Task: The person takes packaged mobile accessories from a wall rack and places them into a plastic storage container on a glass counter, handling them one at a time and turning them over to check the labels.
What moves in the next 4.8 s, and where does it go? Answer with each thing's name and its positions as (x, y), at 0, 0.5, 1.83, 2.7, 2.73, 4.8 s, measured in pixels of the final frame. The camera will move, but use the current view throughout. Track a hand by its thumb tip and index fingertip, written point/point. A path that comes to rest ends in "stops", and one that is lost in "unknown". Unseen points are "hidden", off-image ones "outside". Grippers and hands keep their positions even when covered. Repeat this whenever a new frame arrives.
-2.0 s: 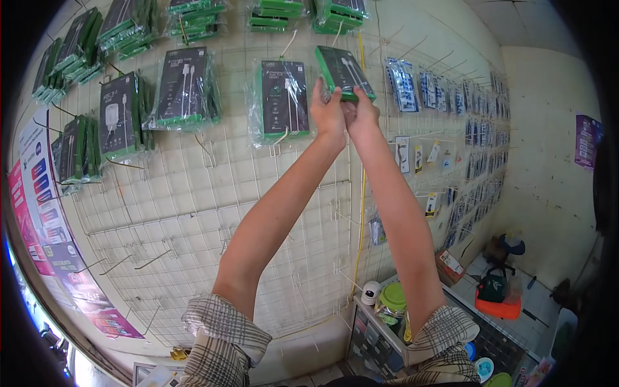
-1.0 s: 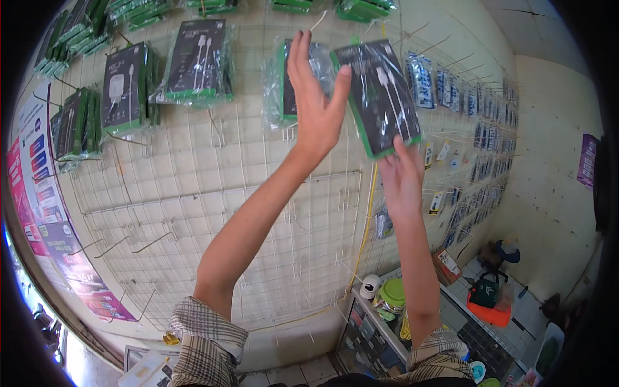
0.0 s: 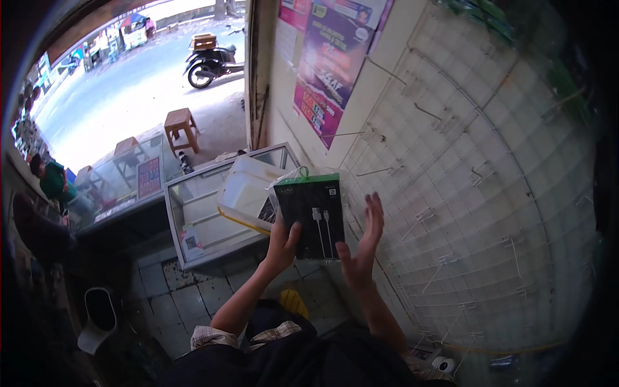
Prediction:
black and green cable box: (311, 217) (271, 219) (273, 193) hidden hidden hidden
left hand: (298, 221)/(295, 203) (264, 228)/(252, 213) (291, 198)/(294, 179) unknown
right hand: (340, 238)/(382, 205) (278, 229)/(282, 216) (308, 226)/(305, 217) unknown

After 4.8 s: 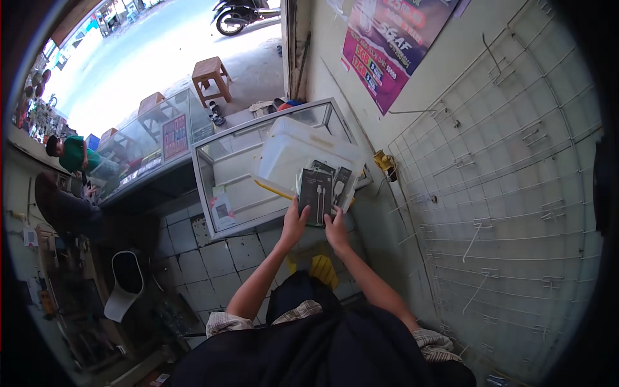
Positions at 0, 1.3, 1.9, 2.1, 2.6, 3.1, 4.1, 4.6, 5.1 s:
black and green cable box: (315, 197) (326, 181) stops
black and teal cable box: hidden hidden hidden hidden hidden hidden (488, 251) (314, 165) (291, 175)
left hand: (309, 207)/(299, 193) (402, 214)/(411, 197) unknown
right hand: (327, 211)/(334, 204) (411, 244)/(412, 227) unknown

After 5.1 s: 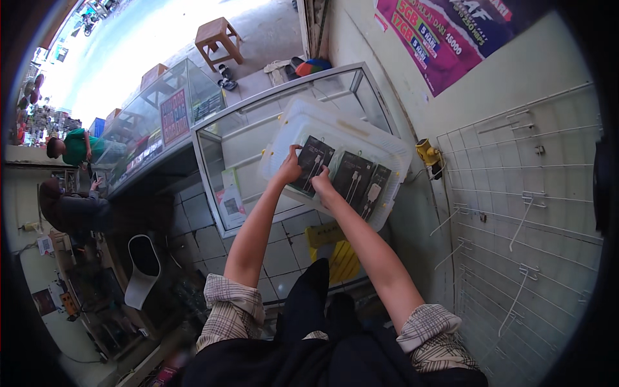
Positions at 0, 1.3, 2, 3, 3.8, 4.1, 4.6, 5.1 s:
black and teal cable box: (312, 165) (322, 189) (322, 189) (322, 189) (322, 189) (322, 189) hidden hidden
black and green cable box: hidden hidden hidden hidden outside (439, 306) (316, 173) (314, 167)
left hand: (296, 164)/(298, 142) (474, 345)/(502, 326) unknown
right hand: (312, 177)/(323, 164) (487, 353)/(490, 335) unknown

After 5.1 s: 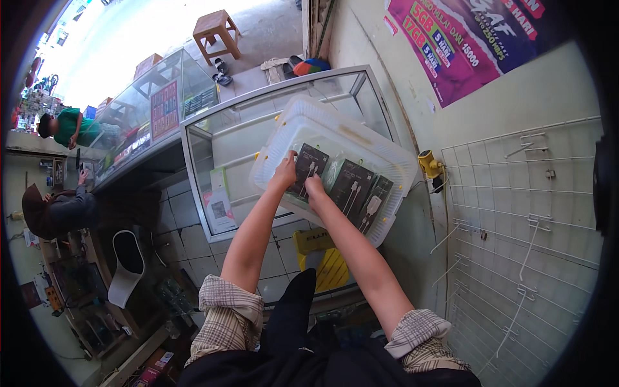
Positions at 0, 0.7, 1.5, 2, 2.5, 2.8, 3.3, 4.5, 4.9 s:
black and green cable box: (309, 171) (332, 179) (332, 179) (332, 179) (332, 179) (332, 179) (332, 179) hidden hidden
black and green cable box: hidden hidden hidden hidden hidden hidden hidden (350, 232) (308, 161)
left hand: (291, 171)/(296, 153) (312, 181)/(315, 155) unknown
right hand: (305, 181)/(307, 170) (327, 198)/(326, 177) unknown

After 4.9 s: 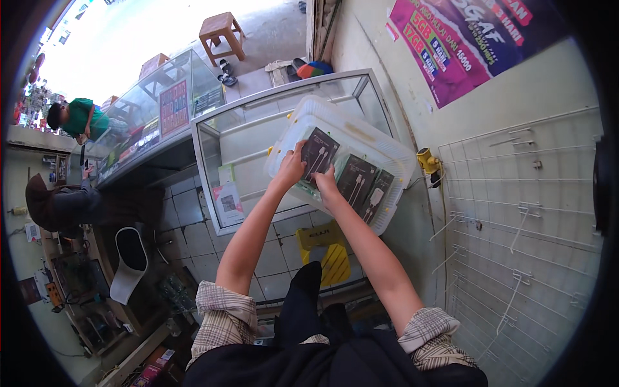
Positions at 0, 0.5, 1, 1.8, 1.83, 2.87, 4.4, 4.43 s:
black and green cable box: (317, 156) (319, 165) (322, 177) stops
left hand: (305, 164)/(302, 139) (302, 179)/(302, 164) (390, 217)/(400, 196) unknown
right hand: (312, 173)/(326, 160) (304, 178)/(314, 173) (408, 259)/(402, 238) unknown

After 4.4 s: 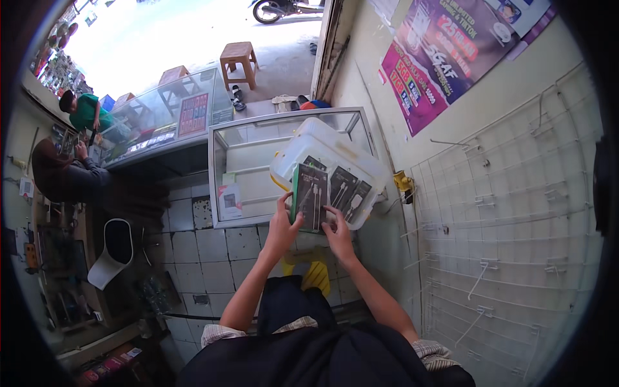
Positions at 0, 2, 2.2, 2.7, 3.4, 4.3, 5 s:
black and green cable box: hidden hidden hidden hidden hidden (320, 192) (307, 177)

